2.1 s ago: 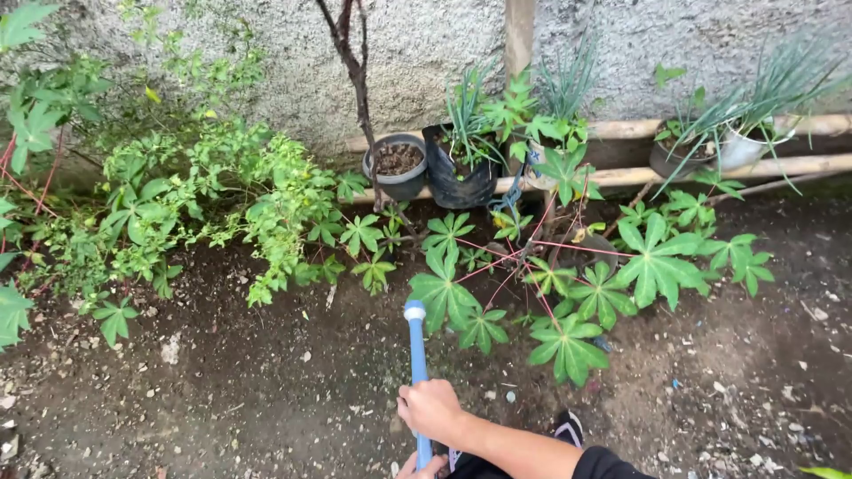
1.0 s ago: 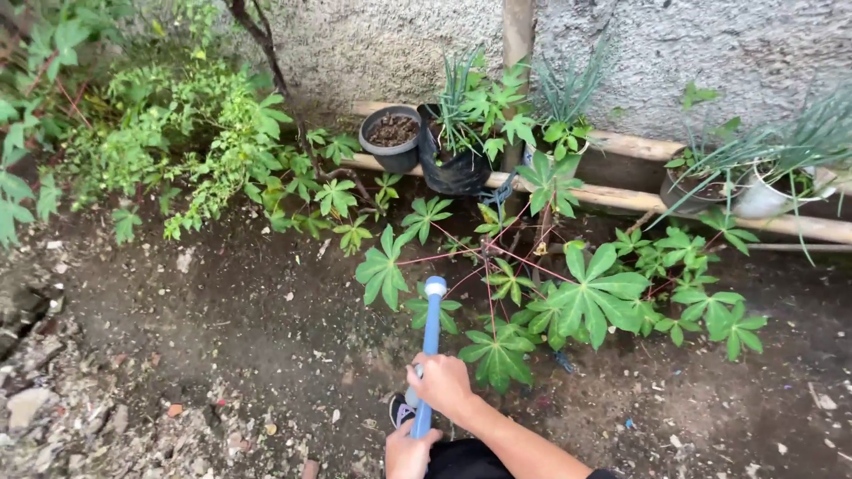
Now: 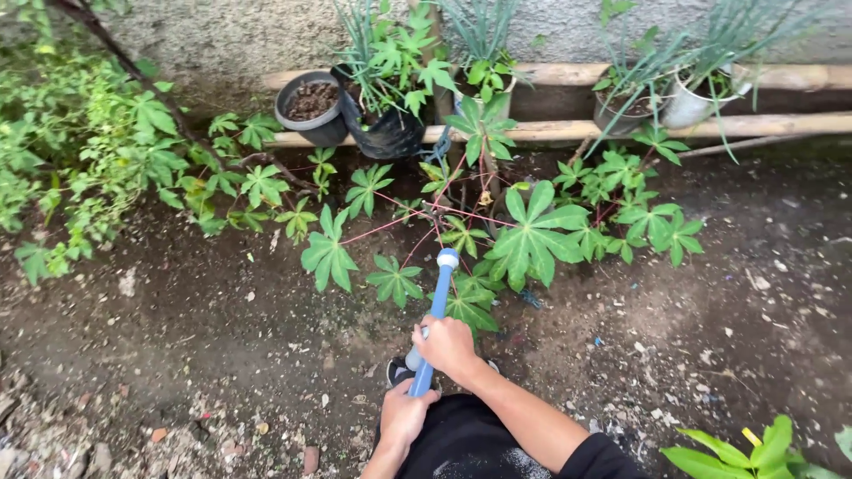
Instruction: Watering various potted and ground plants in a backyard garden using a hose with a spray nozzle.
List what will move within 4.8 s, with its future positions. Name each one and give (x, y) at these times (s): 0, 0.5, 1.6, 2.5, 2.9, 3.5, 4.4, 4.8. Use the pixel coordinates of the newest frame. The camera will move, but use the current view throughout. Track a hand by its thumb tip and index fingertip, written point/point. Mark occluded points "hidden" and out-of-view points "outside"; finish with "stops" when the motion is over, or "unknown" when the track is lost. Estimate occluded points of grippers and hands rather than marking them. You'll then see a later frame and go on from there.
blue spray nozzle wand: (434, 321) (436, 313) (319, 204) (350, 261) (365, 292) (388, 318) (464, 372) (512, 386)
left hand: (437, 396)/(432, 395) (423, 386)/(420, 383) (325, 276)/(315, 280) (320, 313)/(324, 312) (329, 331)/(336, 328) (353, 356)/(350, 359) (434, 422)/(425, 410) (480, 445)/(466, 438)
right hand: (416, 327)/(426, 333) (421, 318)/(427, 321) (309, 217)/(312, 230) (342, 264)/(346, 279) (362, 288)/(360, 307) (376, 311)/(378, 327) (450, 361)/(451, 380) (492, 377)/(496, 383)

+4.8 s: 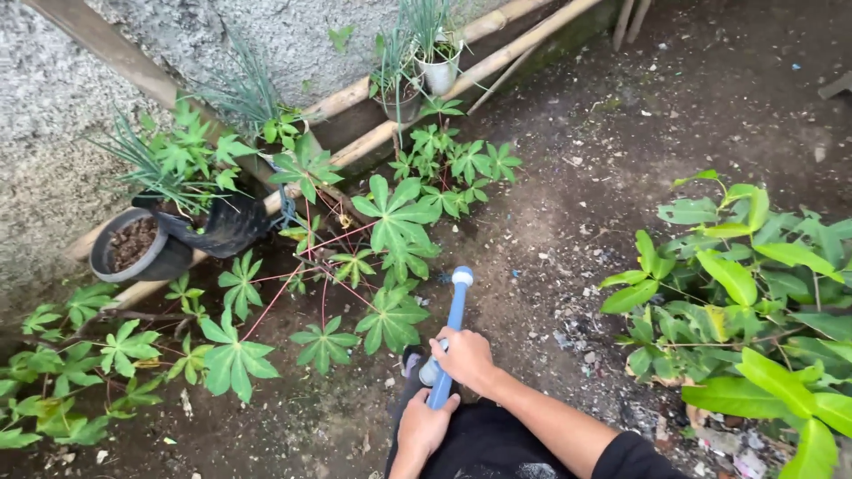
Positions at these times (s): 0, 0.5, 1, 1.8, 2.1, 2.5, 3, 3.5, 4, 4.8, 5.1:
blue spray nozzle wand: (450, 335) (479, 302) (466, 233) (450, 192) (465, 191) (463, 189) (465, 174) (360, 148) (290, 212) (291, 235) (285, 223)
left hand: (455, 396)/(445, 402) (478, 351)/(467, 357) (475, 271)/(464, 280) (474, 220)/(475, 231) (497, 206)/(496, 216) (500, 197)/(499, 209) (494, 197)/(492, 208) (420, 166)/(414, 178) (351, 224)/(348, 231) (354, 247)/(355, 252) (358, 239)/(354, 240)
right hand: (432, 342)/(440, 345) (466, 306)/(468, 311) (455, 237)/(464, 244) (443, 198)/(451, 203) (456, 198)/(465, 201) (453, 199)/(465, 202) (453, 183)/(466, 186) (352, 167)/(367, 168) (289, 240)/(307, 236) (298, 266)/(315, 255) (295, 254)/(311, 245)

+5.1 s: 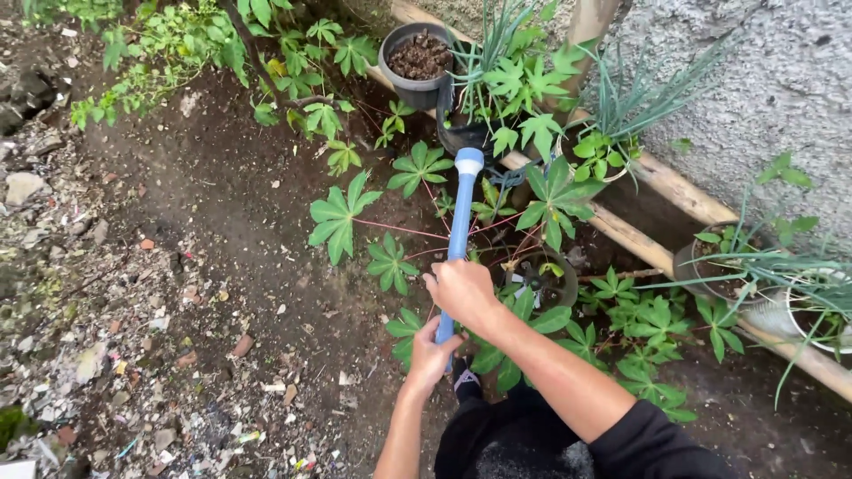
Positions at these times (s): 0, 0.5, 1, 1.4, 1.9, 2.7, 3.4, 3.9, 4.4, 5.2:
blue spray nozzle wand: (457, 249) (465, 219) (471, 212) (475, 212) (458, 227) (472, 227) (560, 268) (521, 289) (527, 303) (717, 382)
left hand: (463, 338)/(460, 334) (471, 308)/(454, 285) (459, 308)/(447, 273) (461, 313)/(449, 272) (459, 325)/(440, 287) (459, 321)/(449, 282) (524, 358)/(519, 316) (494, 383)/(484, 339) (490, 393)/(488, 347) (644, 460)/(690, 422)
right hand: (424, 276)/(441, 286) (437, 243)/(446, 252) (445, 226)/(451, 244) (451, 232)/(453, 236) (432, 246)/(439, 248) (441, 233)/(451, 240) (529, 265)/(535, 285) (487, 289)/(497, 306) (495, 300)/(504, 321) (675, 365)/(685, 396)

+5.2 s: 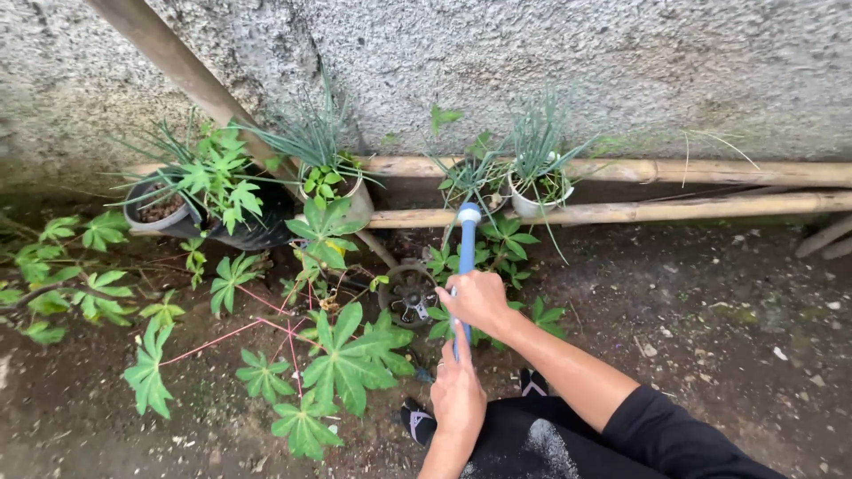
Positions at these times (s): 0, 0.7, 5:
blue spray nozzle wand: (465, 279) (501, 289) hidden
left hand: (464, 375)/(457, 322) (518, 390)/(503, 334) unknown
right hand: (439, 289)/(459, 305) (477, 305)/(500, 321) unknown

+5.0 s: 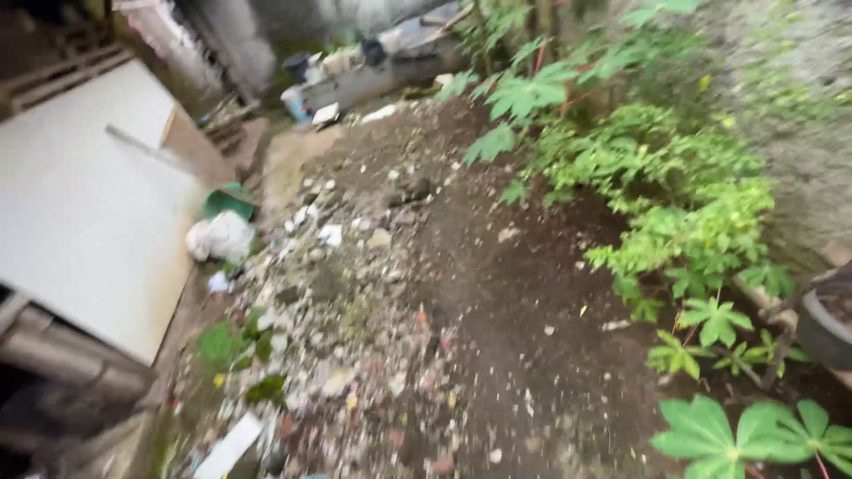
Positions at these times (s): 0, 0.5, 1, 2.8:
blue spray nozzle wand: hidden hidden (422, 181) outside

